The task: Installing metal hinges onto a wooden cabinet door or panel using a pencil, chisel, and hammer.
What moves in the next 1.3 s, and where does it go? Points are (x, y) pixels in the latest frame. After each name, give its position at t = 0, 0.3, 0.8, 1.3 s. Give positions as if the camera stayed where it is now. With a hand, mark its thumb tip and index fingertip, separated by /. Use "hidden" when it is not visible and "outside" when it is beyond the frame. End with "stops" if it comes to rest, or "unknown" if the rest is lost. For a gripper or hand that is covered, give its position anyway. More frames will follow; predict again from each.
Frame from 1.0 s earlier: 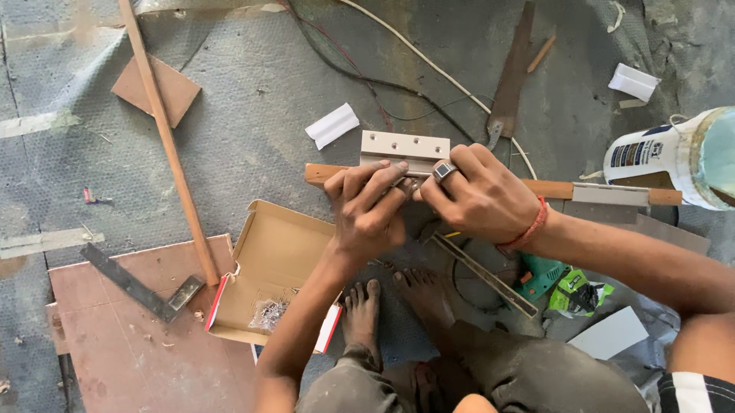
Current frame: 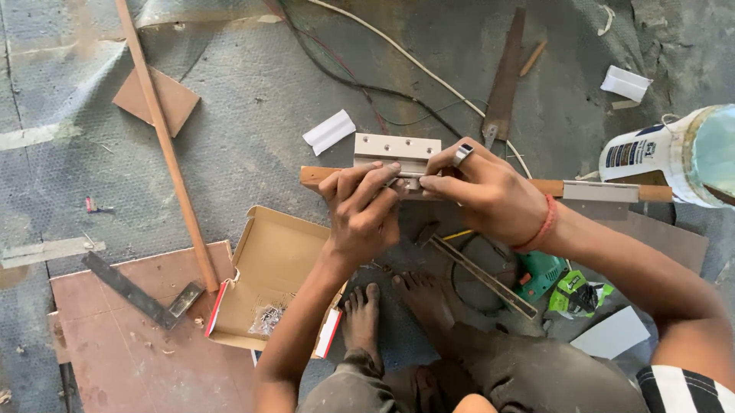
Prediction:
right hand: (442, 193)/(423, 182) (442, 189)/(424, 178) (430, 195)/(421, 179) (479, 209)/(489, 170)

